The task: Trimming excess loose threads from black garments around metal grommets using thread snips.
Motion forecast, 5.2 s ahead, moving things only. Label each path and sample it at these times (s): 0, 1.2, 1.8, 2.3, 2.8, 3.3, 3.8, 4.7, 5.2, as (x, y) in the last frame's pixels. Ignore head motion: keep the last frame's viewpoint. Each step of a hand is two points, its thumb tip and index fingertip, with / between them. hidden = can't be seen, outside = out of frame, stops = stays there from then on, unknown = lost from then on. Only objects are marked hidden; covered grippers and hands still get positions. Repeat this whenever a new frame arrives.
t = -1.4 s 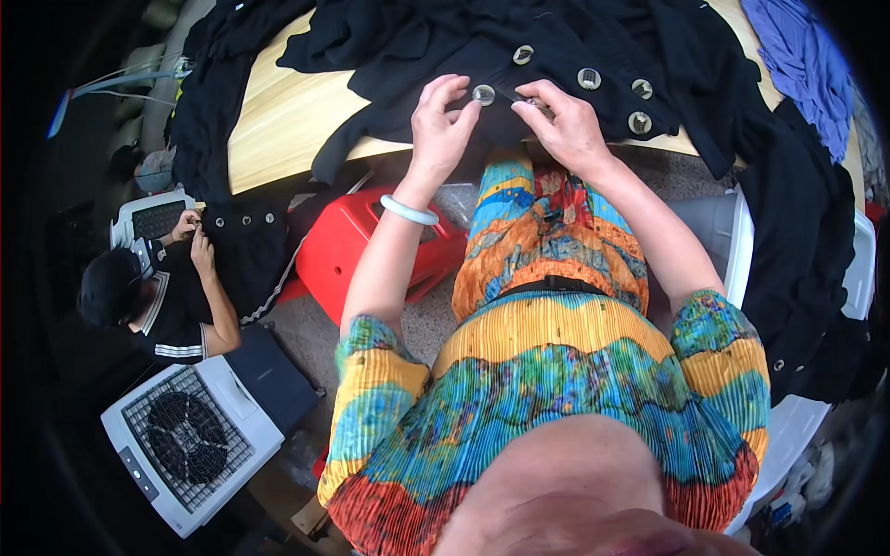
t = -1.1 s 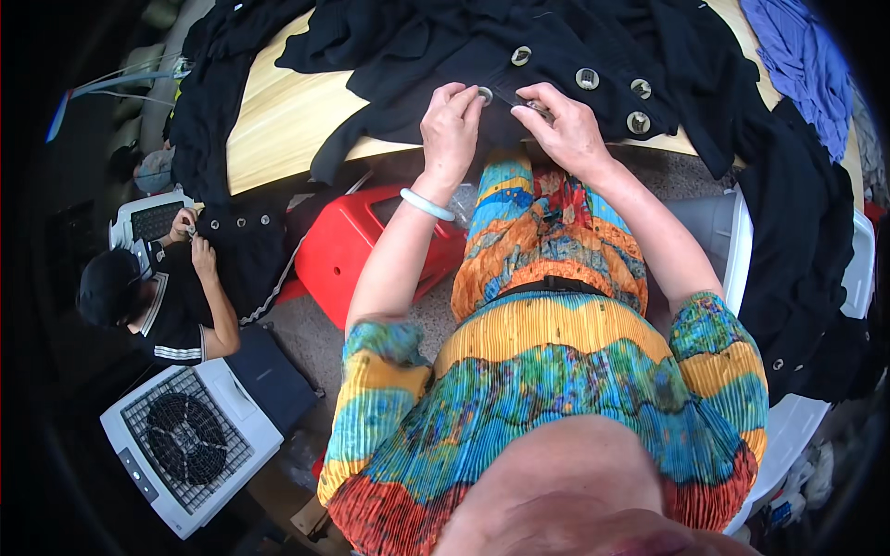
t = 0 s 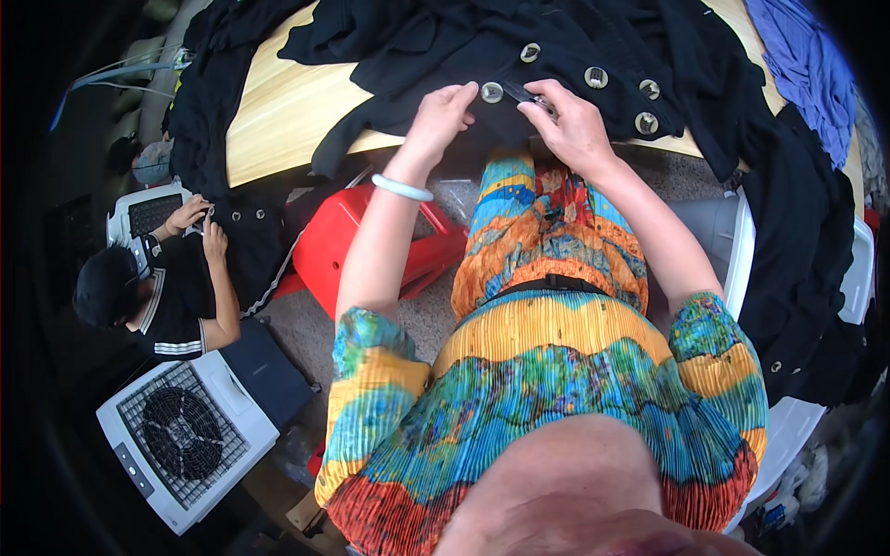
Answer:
metal thread snips: (528, 97) (573, 93) (544, 72) (536, 80) (545, 74) (578, 90) (614, 50) hidden hidden
black garment with round buttons: (562, 69) (573, 81) (552, 69) (547, 67) (545, 71) (550, 71) (552, 72) (665, 0) outside
left hand: (478, 91)/(480, 97) (497, 98)/(517, 93) (482, 85)/(491, 68) (500, 99)/(502, 81) (471, 85)/(482, 83) (489, 183)/(489, 167) (481, 66)/(473, 57) unknown
right hand: (527, 106)/(532, 88) (558, 109)/(566, 63) (537, 94)/(522, 55) (532, 103)/(517, 62) (542, 102)/(528, 62) (568, 96)/(555, 66) (606, 56)/(627, 41) unknown

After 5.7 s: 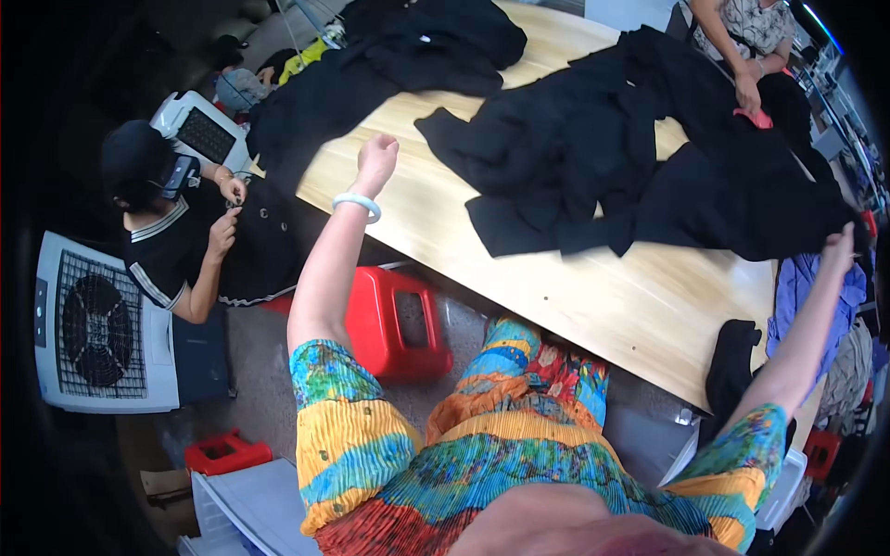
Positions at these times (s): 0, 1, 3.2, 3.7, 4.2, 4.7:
metal thread snips: hidden hidden (436, 131) (513, 17) outside (637, 42)
black garment with round buttons: (737, 195) (769, 199) stops
black garment with round buttons: (431, 49) (431, 49) (484, 37) (492, 45) (477, 13) (518, 81)
left hand: (396, 143)/(394, 144) (583, 189)/(584, 169) outside (473, 108)/(459, 72) (449, 30)/outside (488, 73)/(531, 78)
right hand: (849, 221)/(842, 224) (628, 188)/(621, 179) (423, 128)/(474, 134) (487, 16)/(485, 39) outside (593, 37)/(581, 47)

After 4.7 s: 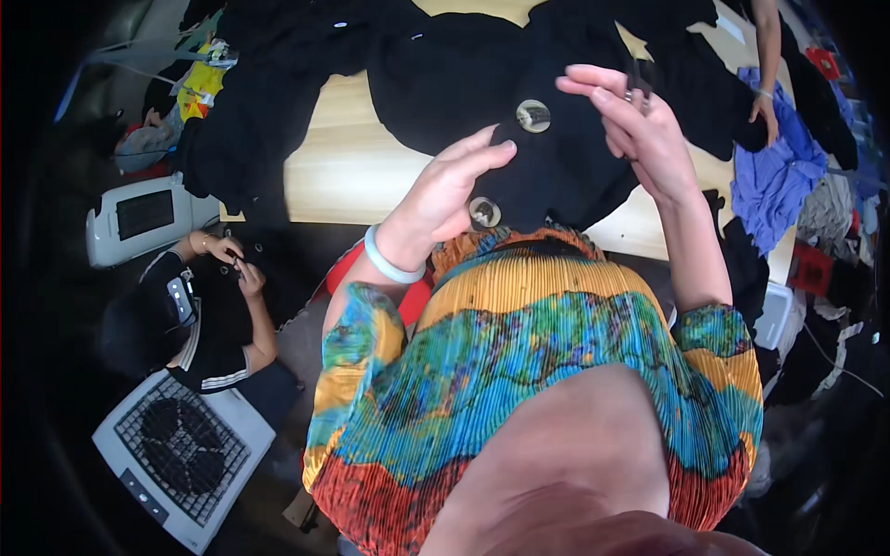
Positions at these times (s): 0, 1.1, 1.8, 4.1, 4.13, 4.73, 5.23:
metal thread snips: (637, 89) (575, 90) (579, 100) (588, 94) (587, 92) (581, 84) (610, 82)
left hand: (510, 142)/(536, 121) (529, 101)/(525, 85) (515, 110)/(520, 102) (521, 102)/(522, 102) (525, 105)/(523, 100) (534, 125)/(537, 108) (511, 101)/(518, 91)
right hand: (599, 89)/(574, 75) (550, 97)/(558, 103) (555, 102)/(555, 103) (563, 105)/(550, 93) (566, 103)/(553, 90) (551, 92)/(542, 95) (577, 85)/(572, 91)

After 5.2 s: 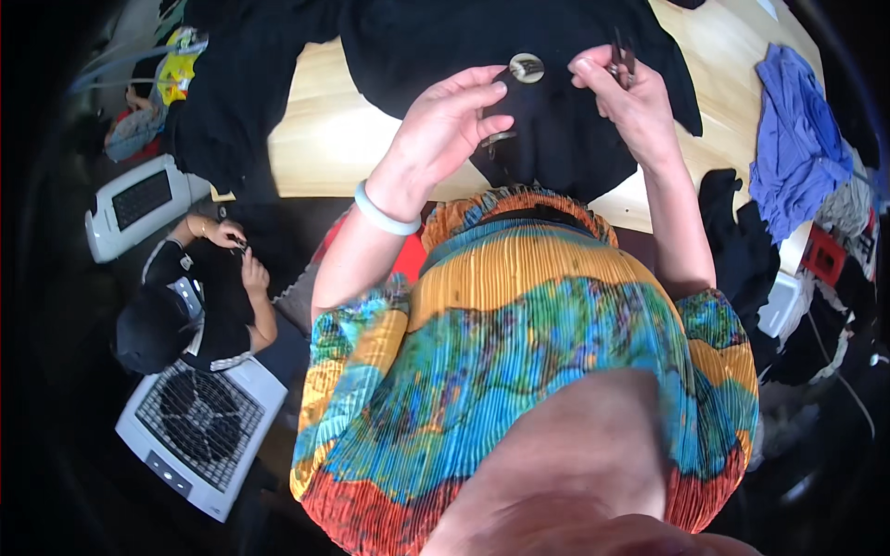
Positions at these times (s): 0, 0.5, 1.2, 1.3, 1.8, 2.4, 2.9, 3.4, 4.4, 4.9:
metal thread snips: (620, 64) (628, 81) (646, 67) (644, 68) (586, 70) (587, 62) (577, 68) (582, 76) (577, 77) (570, 59)
black garment with round buttons: (512, 67) (514, 61) (531, 64) (525, 64) (520, 70) (515, 70) (519, 66) (517, 66) (521, 64) (526, 81)
left hand: (495, 85)/(506, 70) (520, 67)/(533, 43) (508, 81)/(522, 48) (493, 82)/(510, 49) (495, 88)/(515, 55) (511, 82)/(509, 56) (504, 75)/(501, 73) (489, 70)/(496, 75) (505, 76)/(510, 82) (493, 68)/(499, 76)
right hand: (577, 67)/(572, 71) (582, 79)/(587, 65) (608, 58)/(606, 62) (610, 62)/(605, 64) (556, 77)/(540, 49) (547, 69)/(539, 58) (539, 76)/(536, 67) (546, 78)/(538, 71) (541, 89)/(532, 77) (565, 66)/(566, 63)

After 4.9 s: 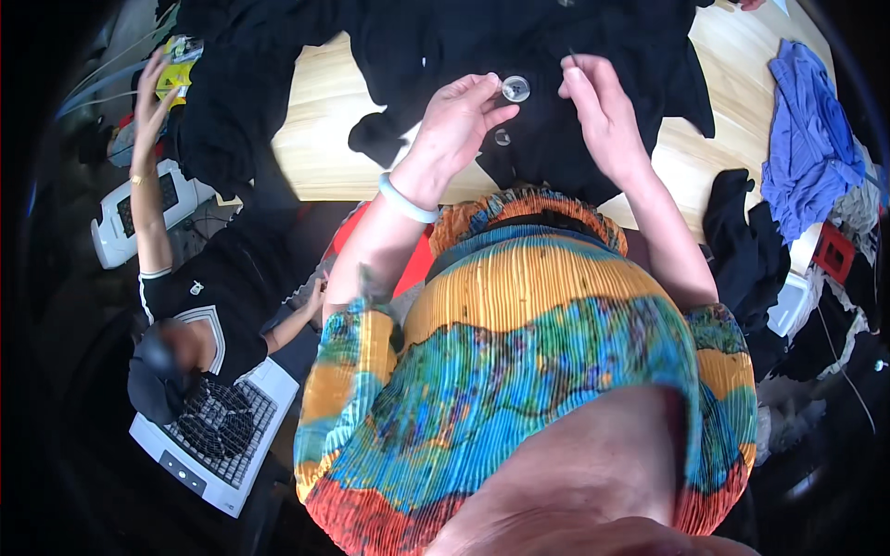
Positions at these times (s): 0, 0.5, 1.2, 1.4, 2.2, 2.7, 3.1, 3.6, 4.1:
metal thread snips: (574, 63) (555, 138) (557, 130) (597, 79) (619, 63) (618, 95) (594, 99) (596, 99) (600, 86)
black garment with round buttons: (528, 86) (532, 89) (533, 86) (530, 84) (554, 97) (553, 112) (553, 110) (548, 106) (546, 102)
left hand: (492, 74)/(499, 81) (509, 70)/(516, 77) (509, 70)/(516, 79) (491, 58)/(501, 66) (536, 111)/(541, 81) (533, 136)/(552, 104) (534, 126)/(545, 91) (531, 125)/(540, 92) (529, 124)/(543, 79)
right hand: (569, 72)/(570, 66) (547, 112)/(526, 128) (546, 97)/(527, 113) (561, 89)/(570, 61) (596, 62)/(597, 51) (597, 103)/(592, 76) (571, 112)/(572, 80) (567, 111)/(569, 89) (575, 96)/(576, 81)

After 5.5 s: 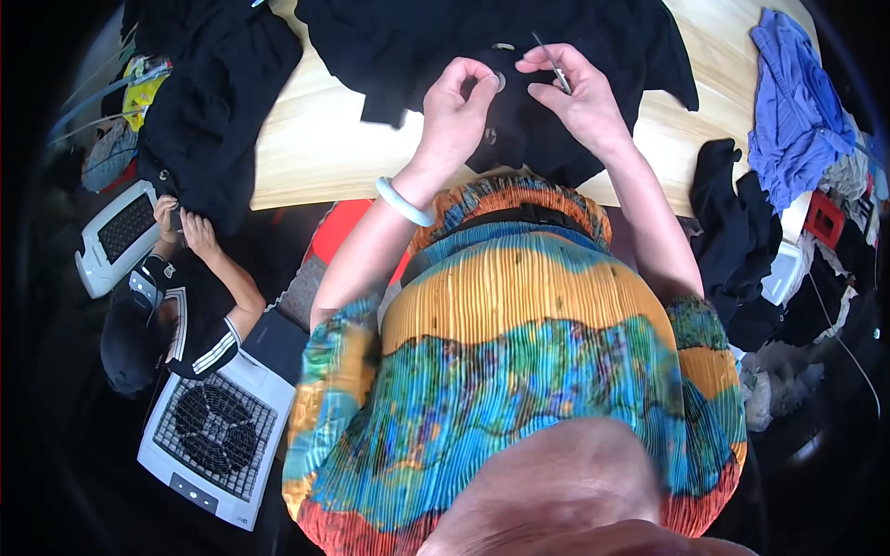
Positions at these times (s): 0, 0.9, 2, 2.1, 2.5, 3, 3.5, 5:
metal thread snips: (555, 67) (542, 75) (543, 92) (541, 91) (537, 91) (536, 73) (551, 64) (588, 62)
left hand: (496, 79)/(494, 79) (516, 99)/(515, 65) (483, 63)/(487, 61) (483, 64)/(489, 60) (500, 79)/(504, 75) (486, 50)/(495, 50) (501, 51)/(507, 55) (556, 117)/(526, 59)
right hand: (533, 84)/(528, 58) (526, 72)/(537, 55) (525, 100)/(536, 77) (525, 98)/(536, 77) (523, 100)/(536, 81) (524, 98)/(517, 57) (528, 82)/(536, 38) (566, 49)/(561, 36)

